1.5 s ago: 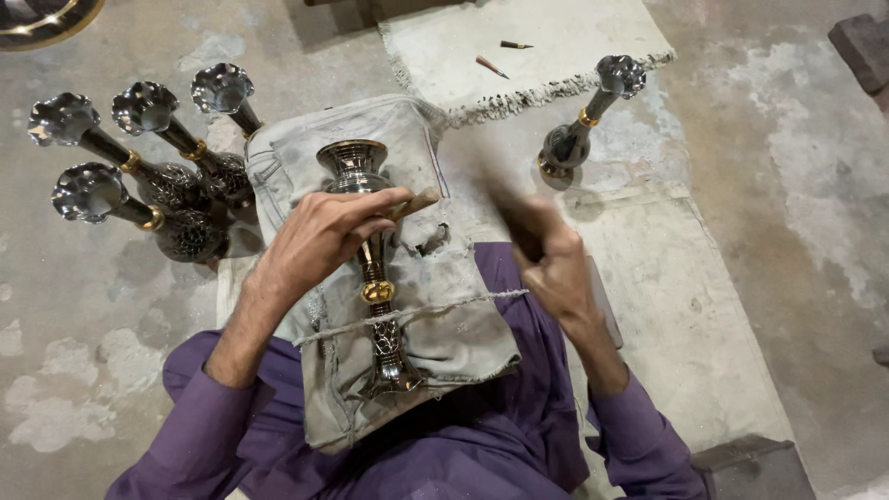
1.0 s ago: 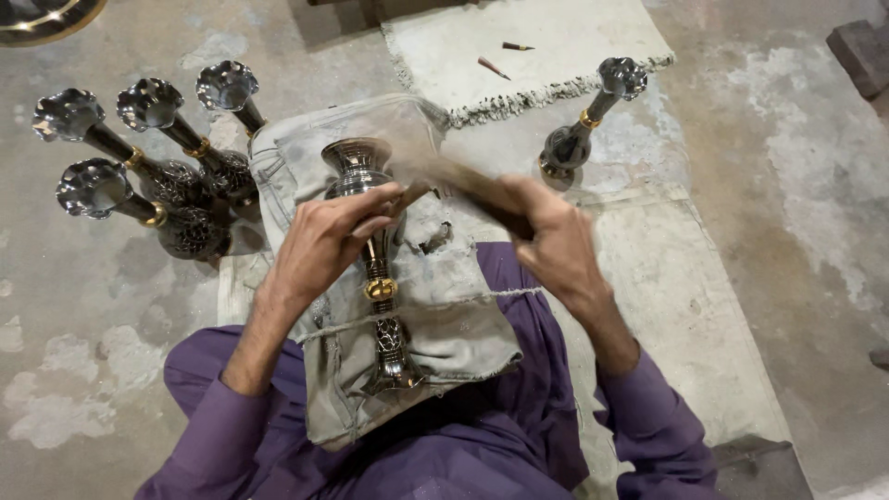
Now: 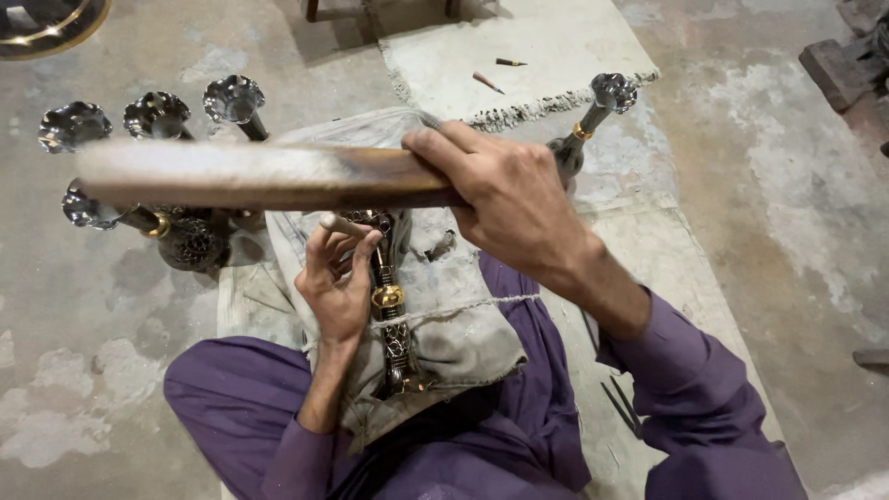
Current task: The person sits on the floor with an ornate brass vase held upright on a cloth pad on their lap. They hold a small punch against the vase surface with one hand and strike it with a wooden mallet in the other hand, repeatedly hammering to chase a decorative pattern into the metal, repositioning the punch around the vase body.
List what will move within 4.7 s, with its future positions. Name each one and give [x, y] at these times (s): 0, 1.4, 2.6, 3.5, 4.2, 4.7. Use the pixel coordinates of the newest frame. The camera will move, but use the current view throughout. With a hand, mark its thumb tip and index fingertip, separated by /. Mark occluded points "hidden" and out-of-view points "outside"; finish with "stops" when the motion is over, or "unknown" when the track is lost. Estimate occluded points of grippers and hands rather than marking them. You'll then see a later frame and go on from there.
flat wooden mallet stick: [326, 178] [413, 180] [486, 201] [565, 261] [550, 269] [529, 289]
small wooden-handled punch: [350, 229] [368, 221] [430, 216] [414, 189] [439, 248] [440, 255]
left hand: [371, 238]/[339, 215] [376, 233]/[358, 204] [411, 236]/[432, 200] [403, 215]/[427, 186] [410, 246]/[443, 235] [411, 249]/[449, 243]
right hand: [445, 171]/[419, 147] [491, 175]/[473, 158] [513, 242]/[516, 214] [512, 275]/[524, 267] [501, 242]/[515, 238] [478, 229]/[496, 230]

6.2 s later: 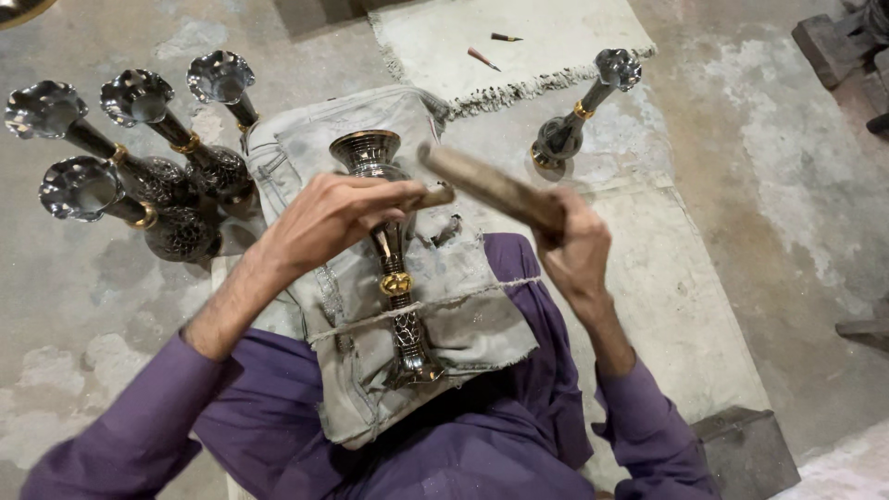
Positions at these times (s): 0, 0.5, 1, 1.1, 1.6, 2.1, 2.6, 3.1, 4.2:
flat wooden mallet stick: [503, 193] [506, 142] [362, 141] [416, 160] [416, 159] [455, 156] [484, 198] [500, 192] [532, 210]
small wooden-handled punch: [421, 201] [397, 193] [364, 193] [364, 198] [365, 200] [407, 197] [417, 204] [428, 201] [420, 177]
left hand: [402, 215]/[423, 192] [391, 214]/[392, 177] [374, 210]/[355, 179] [374, 210]/[352, 183] [377, 209]/[355, 177] [402, 214]/[411, 176] [405, 222]/[422, 189] [409, 221]/[427, 187] [406, 201]/[428, 179]
right hand: [531, 210]/[543, 196] [536, 179]/[542, 145] [477, 150]/[462, 129] [462, 145]/[446, 127] [474, 141]/[453, 128] [496, 209]/[496, 174] [517, 215]/[523, 200] [527, 227]/[533, 205] [508, 247]/[520, 231]

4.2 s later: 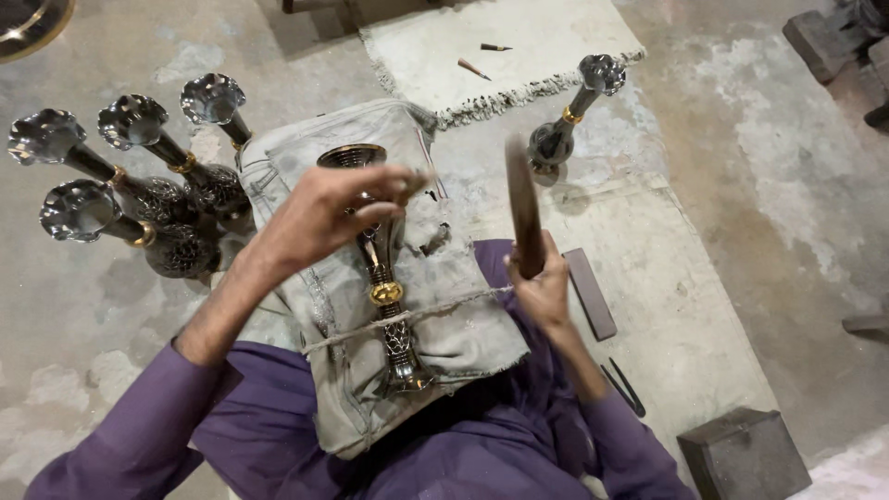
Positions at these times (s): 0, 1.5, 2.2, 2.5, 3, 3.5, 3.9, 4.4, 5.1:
flat wooden mallet stick: [525, 215] [493, 333] [515, 259] [562, 230] [494, 185] [430, 162] [503, 166] [525, 207] [535, 253]
small wooden-handled punch: [410, 187] [441, 238] [431, 212] [416, 205] [376, 198] [380, 196] [403, 199] [423, 206] [434, 216]
left hand: [398, 211]/[418, 189] [413, 238]/[444, 229] [402, 222]/[428, 200] [397, 224]/[412, 192] [378, 218]/[374, 182] [379, 219]/[378, 183] [396, 223]/[402, 186] [405, 227]/[421, 194] [409, 231]/[432, 203]
right hand: [502, 253]/[513, 236] [464, 366]/[468, 355] [482, 328]/[509, 291] [500, 304]/[521, 263] [511, 263]/[537, 198] [487, 236]/[490, 178] [497, 249]/[520, 192] [491, 281]/[523, 231] [499, 314]/[516, 282]

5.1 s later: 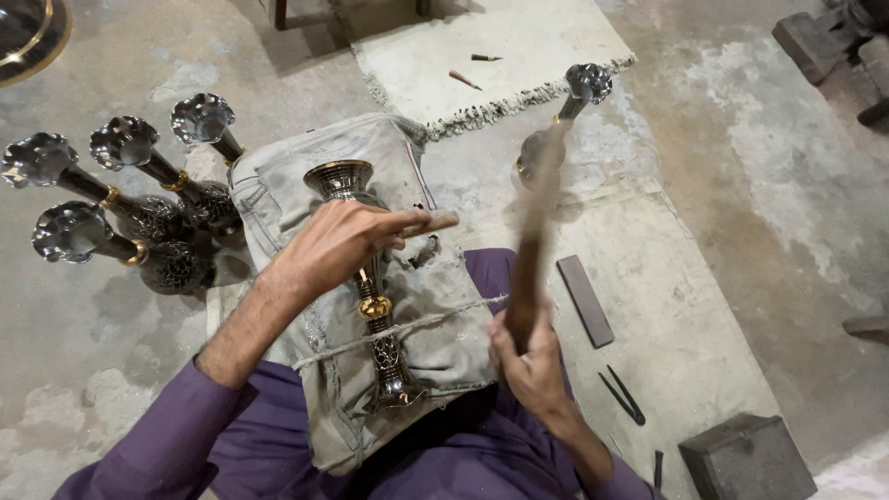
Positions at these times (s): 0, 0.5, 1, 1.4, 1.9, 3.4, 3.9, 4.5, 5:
flat wooden mallet stick: [529, 261] [520, 305] [531, 301] [499, 319] [387, 369] [504, 190] [503, 196] [475, 165] [415, 155]
small wooden-handled punch: [426, 226] [428, 231] [430, 234] [439, 231] [253, 277] [407, 219] [403, 223] [383, 209] [357, 222]
left hand: [401, 242]/[424, 214] [403, 247]/[430, 216] [405, 245]/[435, 218] [403, 231]/[441, 217] [275, 289]/[247, 259] [399, 241]/[410, 209] [398, 240]/[405, 207] [386, 234]/[374, 197] [374, 230]/[352, 206]
right hand: [494, 324]/[511, 290] [487, 359]/[497, 339] [498, 359]/[504, 332] [483, 377]/[492, 343] [439, 395]/[433, 353] [523, 243]/[532, 199] [549, 211]/[534, 172] [512, 176]/[481, 134] [457, 147]/[399, 122]

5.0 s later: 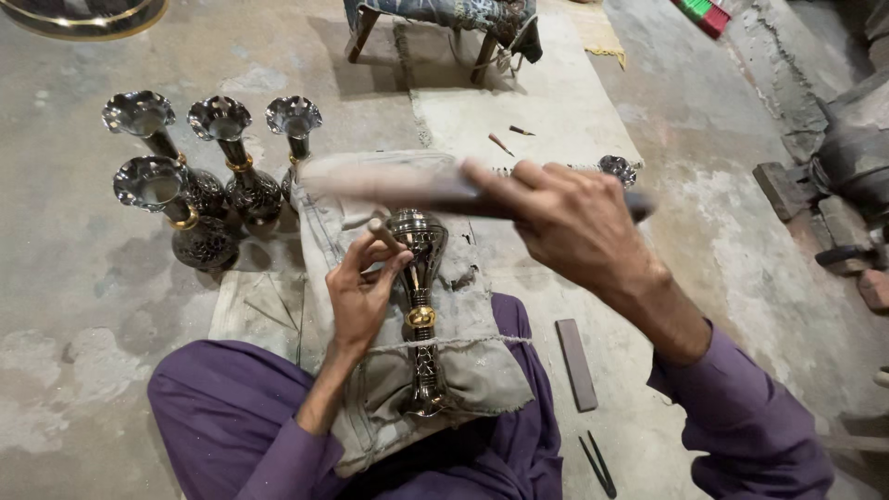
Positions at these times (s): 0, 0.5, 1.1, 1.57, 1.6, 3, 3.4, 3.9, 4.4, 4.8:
flat wooden mallet stick: [472, 193] [486, 204] [523, 221] [524, 229] [525, 226] [524, 236] [471, 173] [422, 169] [495, 187] [510, 203]
small wooden-handled punch: [390, 242] [389, 243] [421, 237] [419, 243] [420, 242] [413, 252] [392, 240] [381, 243] [397, 241] [400, 238]
left hand: [403, 252]/[390, 226] [404, 253]/[387, 233] [415, 259]/[417, 223] [415, 258]/[414, 223] [416, 258]/[415, 223] [413, 263]/[419, 234] [406, 259]/[394, 227] [397, 259]/[377, 235] [409, 257]/[398, 223] [406, 257]/[398, 222]
right hand: [508, 195]/[468, 162] [509, 197]/[463, 168] [544, 238]/[523, 200] [544, 241]/[529, 195] [543, 238]/[530, 193] [544, 236]/[538, 201] [519, 193]/[483, 156] [479, 184]/[433, 148] [528, 198]/[491, 161] [537, 218]/[510, 179]

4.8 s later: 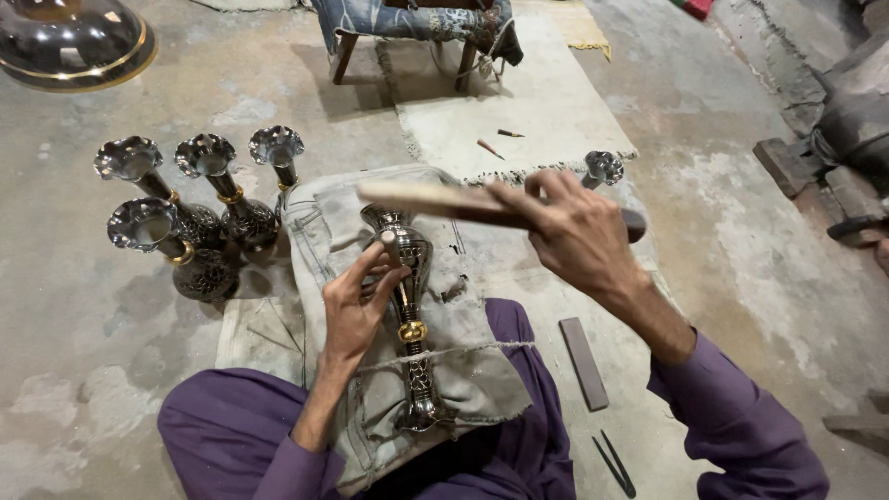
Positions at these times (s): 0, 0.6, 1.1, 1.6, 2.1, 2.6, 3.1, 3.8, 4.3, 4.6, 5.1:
flat wooden mallet stick: [497, 208] [461, 197] [489, 194] [521, 210] [549, 244] [467, 168] [399, 174] [497, 222] [475, 219] [464, 211] [468, 215]
small wooden-handled punch: [393, 253] [394, 251] [408, 244] [421, 261] [423, 268] [395, 255] [371, 265] [393, 256] [386, 258] stops
left hand: [401, 271]/[390, 237] [401, 272]/[392, 240] [405, 273]/[402, 241] [417, 277]/[422, 243] [415, 288]/[429, 256] [404, 279]/[390, 246] [392, 281]/[369, 257] [399, 275]/[387, 243] stops
right hand: [527, 220]/[494, 185] [509, 214]/[477, 180] [527, 228]/[503, 186] [531, 251]/[528, 208] [543, 257]/[542, 220] [516, 210]/[483, 171] [465, 187]/[414, 158] [528, 216]/[482, 194] [502, 213]/[466, 180] [494, 207]/[458, 175] [501, 211]/[462, 182]

